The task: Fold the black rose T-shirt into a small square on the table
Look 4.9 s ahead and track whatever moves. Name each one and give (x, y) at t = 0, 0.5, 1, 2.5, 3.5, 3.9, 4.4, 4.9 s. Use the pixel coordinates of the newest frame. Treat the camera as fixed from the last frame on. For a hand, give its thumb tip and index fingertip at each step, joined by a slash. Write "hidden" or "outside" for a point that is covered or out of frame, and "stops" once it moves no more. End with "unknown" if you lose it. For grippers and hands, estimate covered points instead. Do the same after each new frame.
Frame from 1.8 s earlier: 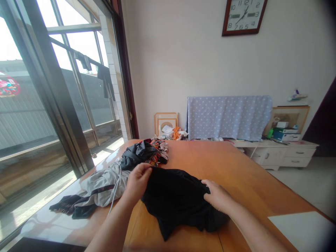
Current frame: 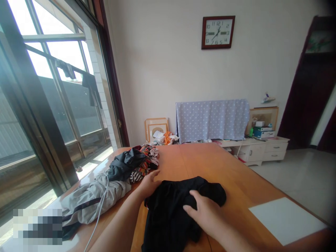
black rose T-shirt: (176, 210) (190, 188) (197, 215) (192, 213) (204, 205) (201, 212) (202, 208) (193, 213)
left hand: (162, 182)/(160, 175) (136, 157)/(136, 160) (153, 172)/(151, 179) (182, 170)/(181, 172) (152, 174)/(151, 176) (151, 172)/(143, 170) (182, 175)/(183, 170) (156, 180)/(156, 178)
right hand: (190, 204)/(192, 196) (249, 162)/(249, 162) unknown

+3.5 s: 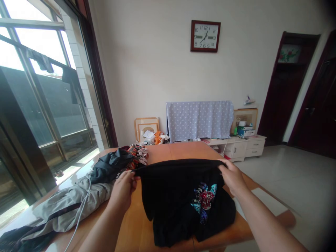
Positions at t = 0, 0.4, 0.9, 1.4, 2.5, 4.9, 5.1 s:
black rose T-shirt: (186, 201) (183, 207) (182, 204) (177, 212) (175, 206) (174, 180) (173, 182)
left hand: (137, 175)/(135, 177) (135, 173)/(128, 171) (167, 173)/(168, 169) (141, 180)/(141, 178) (157, 167)/(156, 165) unknown
right hand: (218, 164)/(217, 161) (208, 161)/(207, 166) (197, 162)/(192, 165) (199, 194)/(192, 186) (208, 191)/(203, 179) (188, 166)/(186, 162) (189, 190)/(185, 178)

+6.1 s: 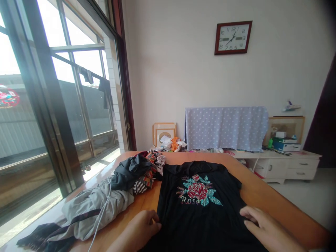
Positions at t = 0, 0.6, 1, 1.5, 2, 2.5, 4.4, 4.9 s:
black rose T-shirt: (200, 206) (206, 187) (206, 187) (206, 187) (214, 194) (209, 197) (194, 206) (200, 221)
pile of mixed clothes: (116, 190) (122, 186) (120, 187) (113, 190) (114, 183) stops
left hand: (157, 226)/(158, 224) (141, 184)/(140, 177) (136, 181)/(134, 179) (134, 182)/(130, 179) (141, 185)/(138, 180) (151, 191)/(153, 190) (140, 223)/(136, 221) (145, 247)/outside
right hand: (245, 222)/(241, 219) (157, 163)/(159, 161) unknown

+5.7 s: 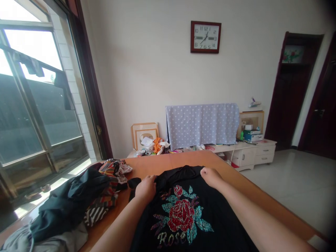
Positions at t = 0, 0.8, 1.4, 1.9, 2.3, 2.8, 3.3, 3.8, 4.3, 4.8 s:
black rose T-shirt: (183, 213) (181, 206) (181, 206) (179, 208) (181, 203) (182, 203) (180, 203) (180, 203) (181, 207) (181, 207)
left hand: (155, 185)/(157, 180) (155, 168)/(156, 170) (164, 178)/(163, 174) (127, 181)/(127, 180) (139, 182)/(134, 183) (129, 182)/(130, 182) unknown
right hand: (203, 175)/(203, 177) (191, 163)/(192, 166) (183, 170)/(181, 167) (179, 172)/(177, 170) (154, 191)/(154, 183) (151, 196)/(153, 187) stops

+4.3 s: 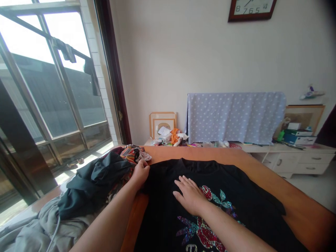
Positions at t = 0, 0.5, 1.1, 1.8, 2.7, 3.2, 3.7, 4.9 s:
black rose T-shirt: (210, 211) (211, 212) (209, 214) (211, 221) (213, 201) (213, 200) (212, 202) (208, 202)
left hand: (148, 167)/(149, 167) (150, 171)/(152, 169) (170, 176)/(163, 170) (176, 179)/(169, 169) (289, 206)/(273, 191) (244, 176)/(245, 181) (251, 176)/(253, 180) (278, 208)/(276, 199)

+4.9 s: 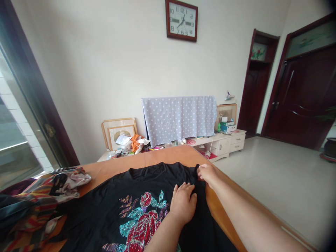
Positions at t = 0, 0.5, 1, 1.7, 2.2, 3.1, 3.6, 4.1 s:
black rose T-shirt: (145, 213) (146, 214) (146, 214) (146, 214) (147, 215) (157, 209) (158, 204) (149, 212)
left hand: (195, 195)/(197, 187) (193, 194)/(195, 185) (194, 194)/(194, 185) (197, 197)/(194, 185) (197, 197)/(193, 186) (166, 169)/(167, 169) (168, 167)/(166, 161) (147, 168)/(146, 165)
right hand: (199, 168)/(198, 170) (201, 179)/(201, 179) (199, 179)/(200, 182) (205, 175)/(206, 179) (200, 179)/(197, 174) (182, 176)/(182, 170) (178, 177)/(181, 169) (177, 179)/(180, 171)

